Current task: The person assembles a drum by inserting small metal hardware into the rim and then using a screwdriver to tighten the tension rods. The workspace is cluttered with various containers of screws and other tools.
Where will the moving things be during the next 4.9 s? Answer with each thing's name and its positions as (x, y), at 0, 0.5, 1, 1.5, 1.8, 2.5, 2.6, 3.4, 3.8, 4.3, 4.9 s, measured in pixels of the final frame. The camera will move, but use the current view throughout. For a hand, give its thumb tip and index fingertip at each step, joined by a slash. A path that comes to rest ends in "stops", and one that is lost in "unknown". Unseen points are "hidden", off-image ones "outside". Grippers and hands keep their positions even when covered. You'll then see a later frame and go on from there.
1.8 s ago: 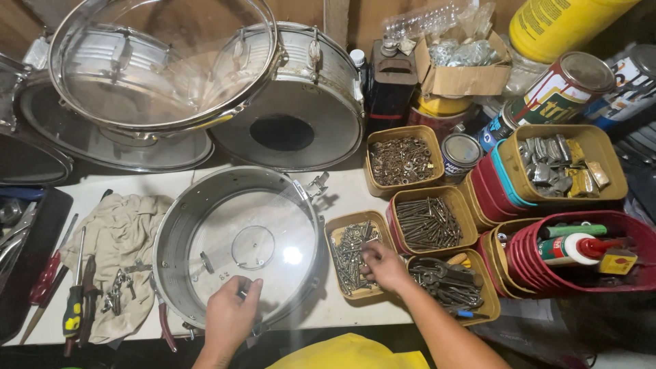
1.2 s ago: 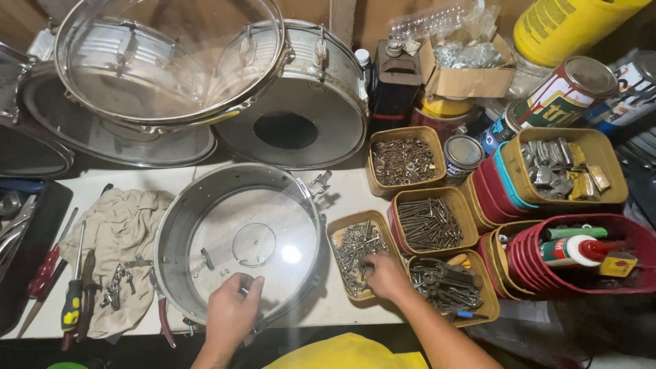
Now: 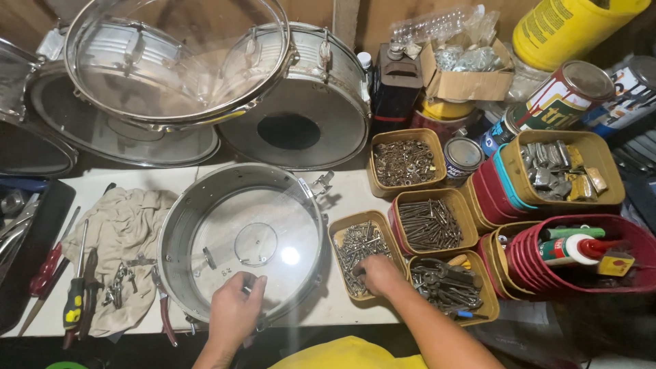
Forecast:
small chrome drum lug: (248, 286) (247, 286) (246, 287) (246, 287) (246, 287) (246, 287) (246, 288) (247, 287) (276, 280) (342, 302) (331, 303)
small metal screw: hidden hidden hidden hidden hidden hidden hidden (373, 253) (381, 244) (356, 297) (343, 297)
left hand: (262, 278)/(258, 292) (260, 279)/(259, 288) (259, 280)/(257, 289) (259, 280)/(257, 289) (260, 279)/(258, 290) (259, 280)/(258, 289) (259, 280)/(257, 291) (261, 280)/(258, 291) (292, 277)/(285, 290) (349, 302)/(350, 294) (343, 304)/(343, 297)
right hand: (361, 279)/(353, 276) (371, 258)/(366, 259) (369, 264)/(360, 265) (370, 266)/(362, 265) (372, 276)/(359, 273) (364, 277)/(366, 277) (363, 282)/(366, 280) (372, 255)/(373, 259) (384, 246)/(393, 252) (360, 288)/(366, 294) (344, 300)/(349, 302)

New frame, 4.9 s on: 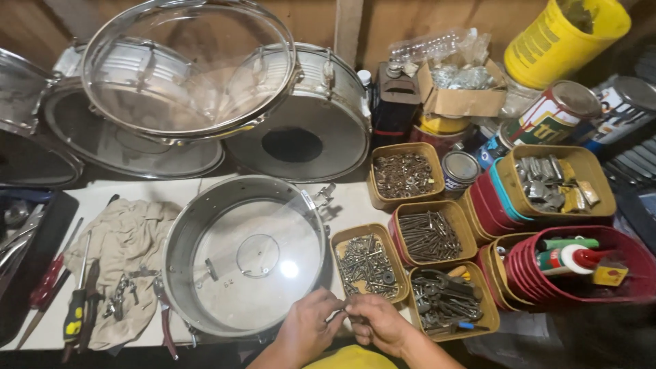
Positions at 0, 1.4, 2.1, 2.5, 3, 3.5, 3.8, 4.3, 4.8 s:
small chrome drum lug: (334, 312) (331, 328) (337, 330) (354, 302) hidden hidden hidden (368, 333) (291, 304)
small metal screw: (345, 306) (360, 331) (366, 332) (389, 282) (440, 303) (462, 324) (453, 326) (373, 332) hidden
left hand: (346, 312)/(346, 306) (344, 332)/(344, 321) (349, 335)/(348, 323) (365, 303)/(348, 309) (355, 263)/(356, 264) (367, 285)/(353, 278) (364, 269)/(369, 271) (381, 338)/(377, 332) (302, 302)/(302, 303)
right hand: (346, 309)/(351, 311) (358, 341)/(358, 332) (365, 342)/(367, 335) (393, 291)/(392, 275) (445, 309)/(441, 295) (470, 331)/(465, 318) (456, 334)/(449, 327) (375, 330)/(376, 343) (386, 286)/(362, 278)

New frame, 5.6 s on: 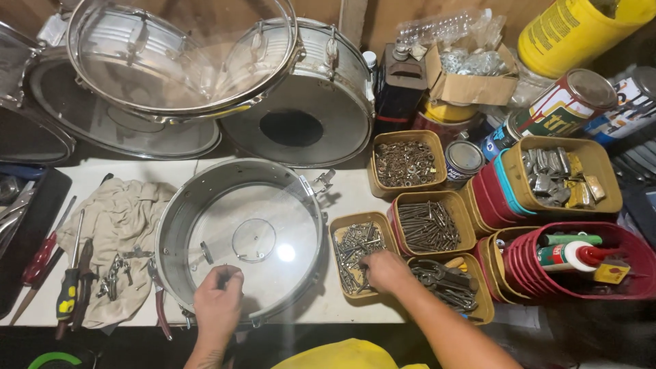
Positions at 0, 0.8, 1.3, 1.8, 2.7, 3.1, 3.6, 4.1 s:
small chrome drum lug: (224, 279) (223, 279) (215, 276) (224, 285) (308, 295) (315, 310) stops
small metal screw: hidden hidden hidden (361, 258) (330, 285) (341, 300) (337, 301) (334, 305)
left hand: (236, 275)/(240, 274) (235, 276)/(240, 274) (227, 269)/(230, 268) (233, 282)/(235, 276) (319, 294)/(326, 286) (327, 308)/(330, 305) (332, 303)/(334, 301) (330, 307)/(330, 306)
right hand: (372, 271)/(360, 264) (362, 269)/(362, 270) (369, 267)/(361, 275) (359, 262)/(357, 260) (334, 291)/(332, 282) (341, 305)/(342, 297) stops

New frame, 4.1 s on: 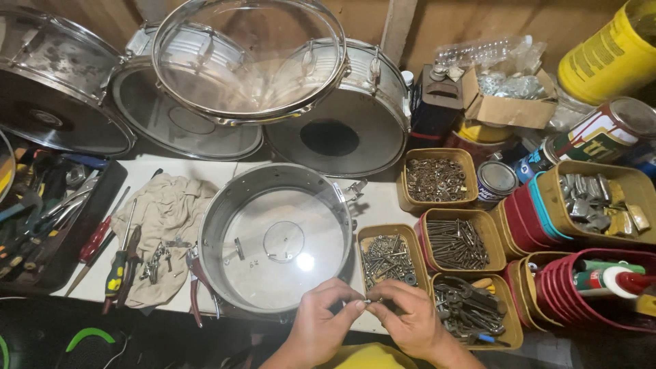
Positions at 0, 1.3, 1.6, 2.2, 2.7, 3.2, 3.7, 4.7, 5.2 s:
small chrome drum lug: (351, 302) (351, 304) (353, 305) (352, 306) (353, 306) (352, 303) (349, 303) (253, 329) (261, 330)
left hand: (363, 302)/(362, 303) (360, 301)/(355, 315) (363, 304)/(361, 312) (359, 304)/(353, 317) (359, 301)/(356, 316) (357, 298)/(355, 316) (360, 301)/(357, 308) (261, 317)/(260, 311) unknown
right hand: (370, 304)/(370, 297) (368, 310)/(366, 304) (372, 310)/(367, 305) (371, 312)/(370, 313) (372, 313)/(370, 311) (369, 310)/(366, 306) (366, 309)/(367, 301) unknown

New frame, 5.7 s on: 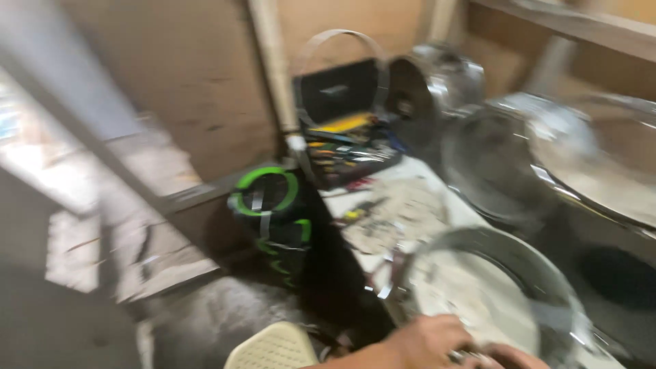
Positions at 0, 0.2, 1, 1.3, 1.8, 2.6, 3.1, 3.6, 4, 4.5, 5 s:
small chrome drum lug: (460, 356) (487, 361) (535, 364) (535, 361) (523, 353) (507, 347) (505, 335) (505, 331) (500, 333) (500, 342) (497, 352)
small metal screw: hidden hidden outside (559, 368) (543, 356) (510, 357) (511, 341) (512, 336) (505, 343) hidden hidden
left hand: (472, 357)/(471, 350) (495, 365)/(487, 363) (543, 368)/outside (548, 360)/outside (535, 352)/(516, 360) (513, 343)/(503, 341) (514, 328)/(505, 342) (505, 330)/(501, 337) (506, 328)/(515, 330) (511, 328)/(499, 324) (499, 344)/(495, 332)
right hand: (480, 361)/(477, 360) outside outside outside/(559, 368) (549, 360)/(543, 359) (517, 349)/outside (507, 345)/(512, 335) (505, 337)/(511, 330) (510, 345)/(502, 344) (503, 351)/(490, 357) (501, 357)/(486, 362)

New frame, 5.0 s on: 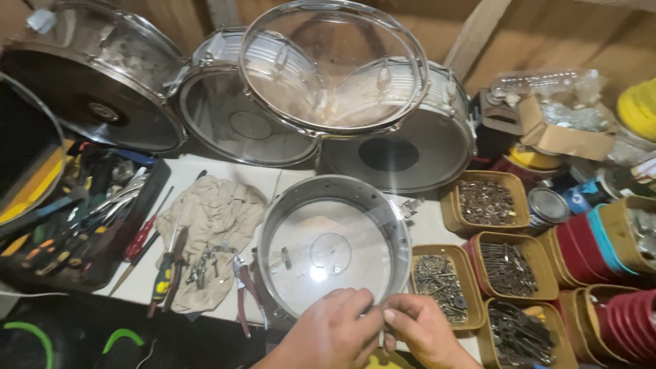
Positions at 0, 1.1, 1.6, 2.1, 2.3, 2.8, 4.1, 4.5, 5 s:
yellow and black screwdriver: (168, 258) (159, 258) (250, 254) (301, 271) (301, 270) (297, 268) (297, 271) (299, 273) (301, 262)
small chrome drum lug: (382, 323) (382, 266) (380, 270) (380, 273) (379, 271) (376, 273) (376, 279) (382, 276) (377, 272)
left hand: (383, 330)/(373, 323) (167, 258)/(155, 265) (232, 265)/(228, 245) (273, 273)/(272, 263) (273, 270)/(273, 262) (257, 247)/(261, 274) (262, 285)/(259, 250) (266, 273)/(262, 256) (262, 265)/(255, 248)
right hand: (385, 313)/(379, 324) (384, 257)/(384, 266) (381, 264)/(383, 272) (380, 264)/(382, 273) (379, 264)/(383, 273) (375, 266)/(376, 272) (376, 266)/(372, 281) (383, 260)/(380, 271) (378, 266)/(374, 267)

